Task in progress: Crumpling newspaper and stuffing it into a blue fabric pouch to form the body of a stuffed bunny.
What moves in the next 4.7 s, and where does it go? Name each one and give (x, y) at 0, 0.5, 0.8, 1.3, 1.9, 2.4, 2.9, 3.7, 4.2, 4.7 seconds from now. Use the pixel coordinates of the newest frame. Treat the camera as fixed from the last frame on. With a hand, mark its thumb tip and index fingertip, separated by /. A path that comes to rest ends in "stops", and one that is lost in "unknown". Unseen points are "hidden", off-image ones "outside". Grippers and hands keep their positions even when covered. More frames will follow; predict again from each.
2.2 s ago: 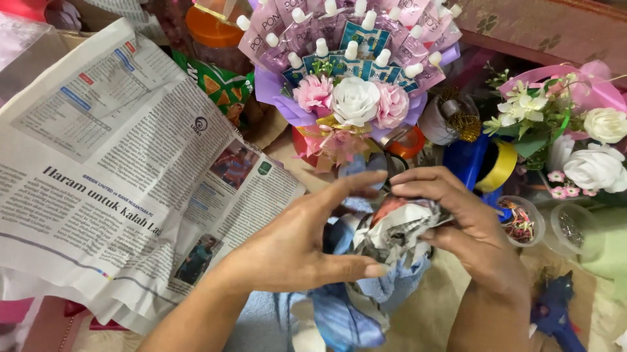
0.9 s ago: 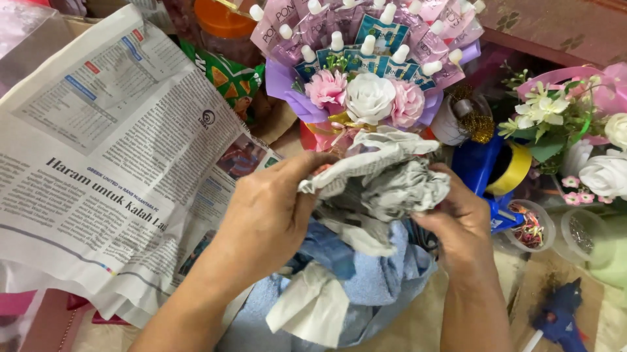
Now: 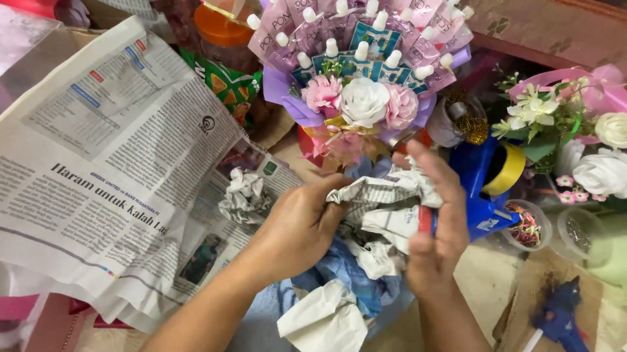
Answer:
crumpled newspaper sheet with blue print: (364, 244) (373, 261) (362, 243) (372, 263) (364, 266) (376, 258) (378, 247) (382, 254) (392, 268) (384, 261)
left hand: (341, 203)/(353, 185) (395, 239)/(399, 207) (360, 205)/(369, 195) (389, 243)/(380, 219) (370, 231)/(374, 221) (373, 230)/(361, 219) (371, 220)/(345, 221) (355, 216)/(362, 202) (365, 244)/(373, 225) (359, 209)/(372, 189)
right hand: (423, 238)/(425, 161) (423, 195)/(413, 223) (380, 193)/(367, 162) (384, 205)/(391, 230) (379, 217)/(378, 223) (397, 208)/(405, 178) (408, 212)/(401, 177) (422, 225)/(405, 177) (419, 223)/(399, 215) (408, 231)/(387, 181)

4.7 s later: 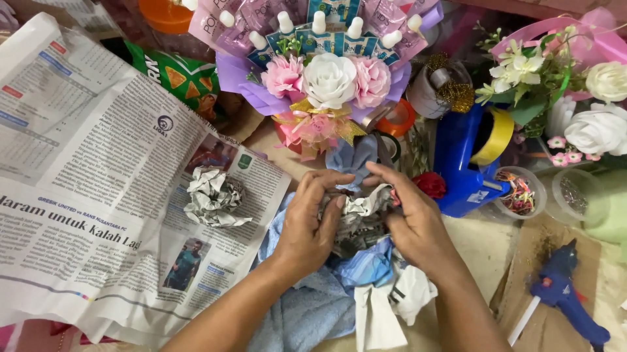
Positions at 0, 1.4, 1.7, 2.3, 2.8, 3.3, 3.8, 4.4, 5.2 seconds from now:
crumpled newspaper sheet with blue print: (370, 249) (358, 237) (358, 227) (367, 238) (372, 245) (370, 251) (362, 249) (368, 269) (379, 255)
left hand: (340, 198)/(351, 176) (319, 197)/(332, 180) (322, 200)/(329, 185) (339, 213)/(349, 176) (352, 207)/(366, 187) (340, 215)/(349, 195) (360, 239)/(355, 168) (341, 224)/(348, 194) (349, 229)/(351, 224)
right hand: (394, 214)/(367, 164) (359, 221)/(366, 180) (378, 216)/(368, 180) (376, 198)/(365, 176) (374, 205)/(373, 197) (390, 202)/(373, 193) (368, 206)/(364, 174) (348, 220)/(340, 181) (399, 188)/(402, 185)

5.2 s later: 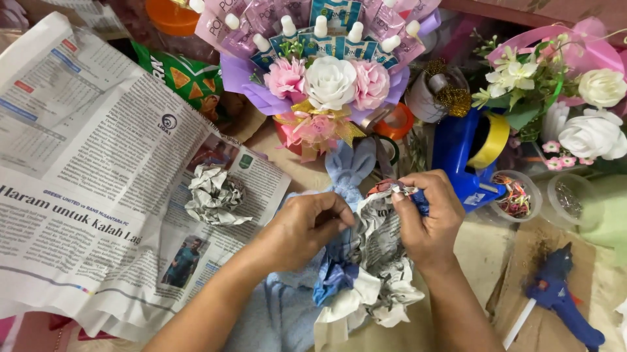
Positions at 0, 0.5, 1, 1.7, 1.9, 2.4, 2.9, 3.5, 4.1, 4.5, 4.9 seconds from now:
crumpled newspaper sheet with blue print: (377, 254) (381, 254) (366, 246) (341, 258) (346, 259) (349, 254) (354, 258) (356, 265) (354, 249) (356, 255) (349, 255)
left hand: (347, 228)/(350, 223) (371, 263)/(355, 241) (356, 235)/(349, 233) (340, 198)/(340, 193) (327, 207)/(339, 189) (354, 228)/(363, 210) (351, 226)/(354, 208) (343, 212)/(360, 187) (341, 222)/(338, 193) (339, 233)/(352, 187) (340, 212)/(352, 186)
right hand: (397, 188)/(400, 185) (402, 188)/(405, 183) (413, 184)/(416, 180) (351, 232)/(335, 200) (349, 242)/(332, 204) (358, 232)/(350, 207) (354, 238)/(361, 177) (354, 220)/(373, 227) (392, 214)/(389, 182) (389, 226)/(387, 218) (375, 226)/(374, 218)

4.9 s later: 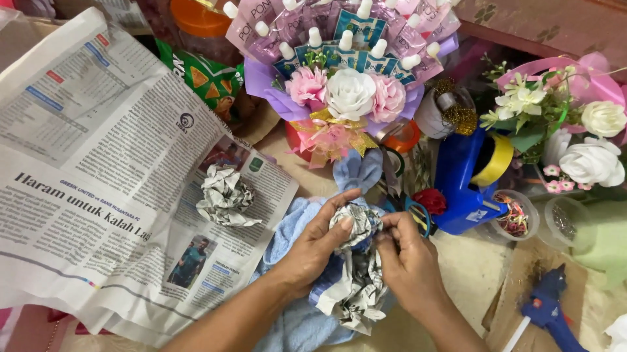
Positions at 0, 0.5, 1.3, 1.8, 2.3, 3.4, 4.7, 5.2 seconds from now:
crumpled newspaper sheet with blue print: (355, 262) (358, 275) (369, 276) (371, 280) (361, 289) (365, 225) (341, 219) (359, 234)
left hand: (351, 218)/(362, 194) (358, 232)/(356, 192) (324, 276)/(343, 242) (321, 264)/(351, 234) (354, 244)/(359, 225) (379, 251)/(390, 230) (322, 203)/(338, 201) (322, 206)/(368, 206)
right hand: (380, 235)/(380, 227) (372, 258)/(356, 197) (420, 225)/(412, 217) (402, 232)/(397, 224) (376, 268)/(356, 222) (401, 221)/(404, 230) (349, 252)/(356, 222) (370, 272)/(362, 246)

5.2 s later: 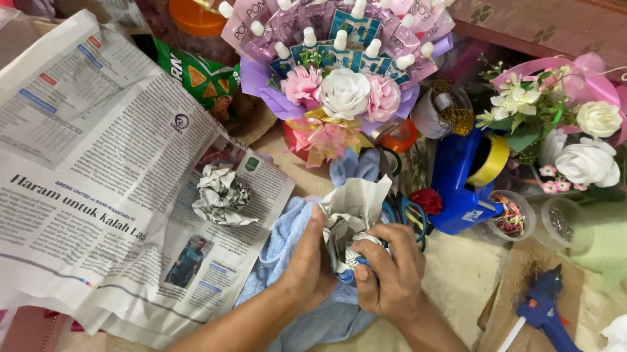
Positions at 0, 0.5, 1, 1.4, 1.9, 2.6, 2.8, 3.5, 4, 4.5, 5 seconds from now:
crumpled newspaper sheet with blue print: (353, 233) (368, 241) (362, 241) (351, 248) (364, 264) (351, 268) (376, 254) (361, 281) (448, 252) (474, 206) hidden
light blue fabric bunny pouch: (309, 269) (309, 269) (309, 269) (309, 269) (309, 269) (309, 269) (309, 269) (309, 269) (333, 261) (364, 258) (402, 264)
left hand: (316, 205)/(363, 205) (358, 237)/(377, 214) (347, 211)/(358, 209) (334, 212)/(342, 224) (349, 239)/(363, 251) (327, 231)/(336, 195) (368, 242)/(358, 198) (335, 251)/(330, 195) (355, 186)/(317, 204) (389, 246)/(385, 212) (415, 281)/(405, 243)
right hand: (362, 271)/(356, 245) (376, 239)/(374, 231) (386, 220)/(370, 194) (361, 268)/(350, 229) (383, 242)/(365, 213) (363, 259)/(339, 252) (402, 225)/(375, 210) (355, 301)/(344, 265) (453, 233)/(438, 227) (487, 213)/(481, 172) (459, 194)/(446, 158)

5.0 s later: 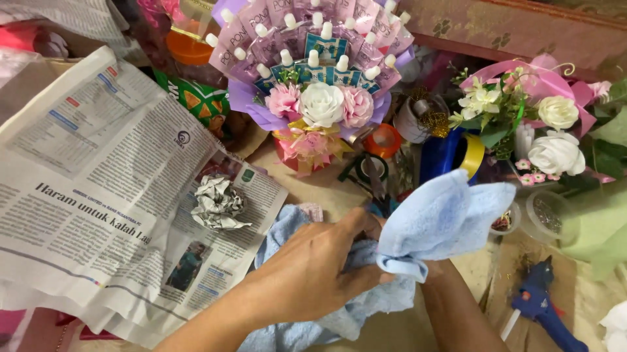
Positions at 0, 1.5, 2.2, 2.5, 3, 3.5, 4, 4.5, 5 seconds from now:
light blue fabric bunny pouch: (377, 259) (369, 269) (342, 229) (342, 224) (349, 244) (362, 243) (357, 262) (352, 261) (348, 240)
left hand: (387, 273)/(379, 239) (355, 299)/(377, 257) (335, 256)/(334, 188) (331, 258)/(335, 191) (335, 251)/(345, 223) (323, 259)/(359, 216) (328, 234)/(337, 233) (334, 235)/(345, 226) (339, 257)/(343, 188)
right hand: (435, 196)/(423, 164) (407, 217)/(395, 204) (388, 235)/(381, 208) (388, 249)/(385, 200) (387, 256)/(375, 221) (398, 266)/(369, 215) (403, 275)/(367, 236) (401, 281)/(373, 258) (390, 243)/(381, 214)

